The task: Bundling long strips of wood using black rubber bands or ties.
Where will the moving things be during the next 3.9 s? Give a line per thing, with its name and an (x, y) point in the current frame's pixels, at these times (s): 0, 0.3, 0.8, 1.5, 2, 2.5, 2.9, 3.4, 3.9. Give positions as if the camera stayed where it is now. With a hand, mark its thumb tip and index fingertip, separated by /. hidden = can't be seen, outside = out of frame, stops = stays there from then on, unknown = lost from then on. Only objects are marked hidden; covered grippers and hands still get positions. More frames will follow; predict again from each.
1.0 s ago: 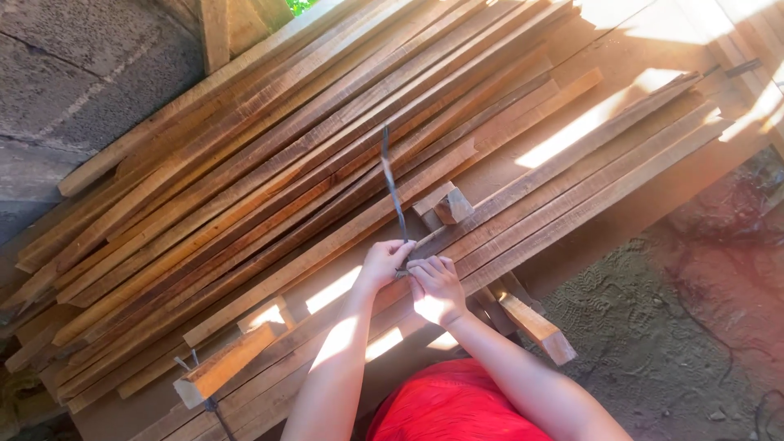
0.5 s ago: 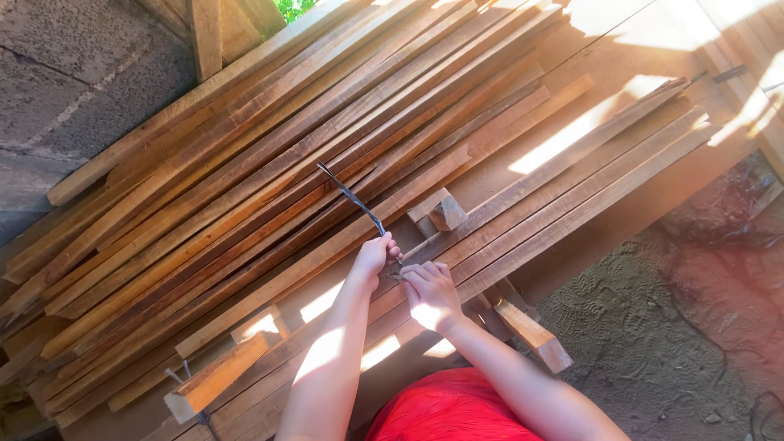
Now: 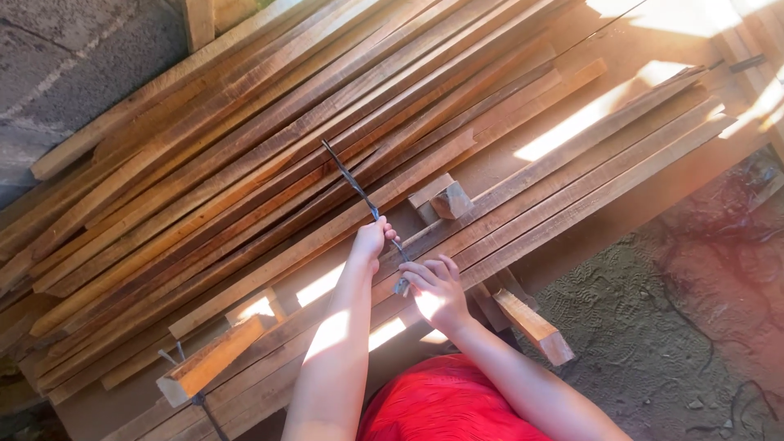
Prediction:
black rubber tie: (375, 213) (377, 207) (381, 213) (390, 212) (382, 213) (372, 229) (367, 232) (389, 224) (396, 224)
left hand: (382, 215)/(388, 229) (387, 212)/(394, 226) (392, 216)/(403, 227) (396, 222)/(400, 238) (390, 221)/(397, 237) (382, 226)/(391, 234) (376, 234)/(382, 236) (393, 252)/(397, 246) (387, 254)/(386, 245)
right hand: (412, 285)/(406, 274) (417, 280)/(412, 269) (414, 278)/(410, 272) (410, 279)/(408, 274) (411, 288)/(408, 283) (401, 235)/(397, 236) (385, 254)/(391, 252) (393, 247)/(393, 252) (391, 236)/(392, 244)

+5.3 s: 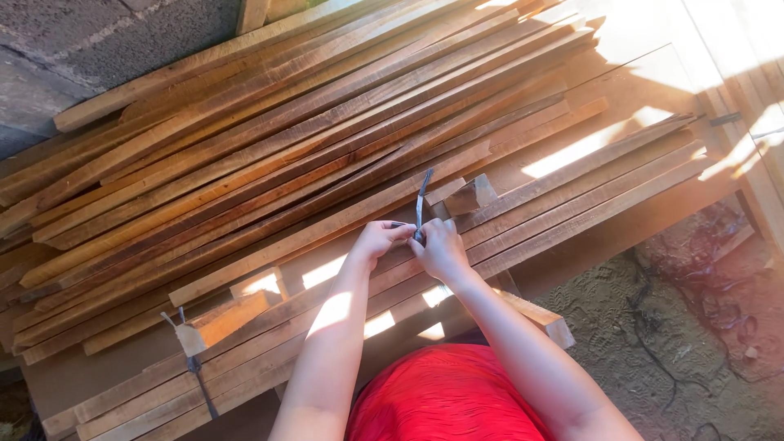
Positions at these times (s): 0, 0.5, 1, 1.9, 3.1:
left hand: (411, 229)/(414, 230) (407, 225)/(409, 231) (401, 215)/(401, 222) (403, 206)/(406, 210) (415, 230)/(413, 236)
right hand: (409, 244)/(422, 239) (415, 233)/(420, 232) (418, 263)/(424, 265) (433, 235)/(423, 242) (405, 215)/(414, 224)

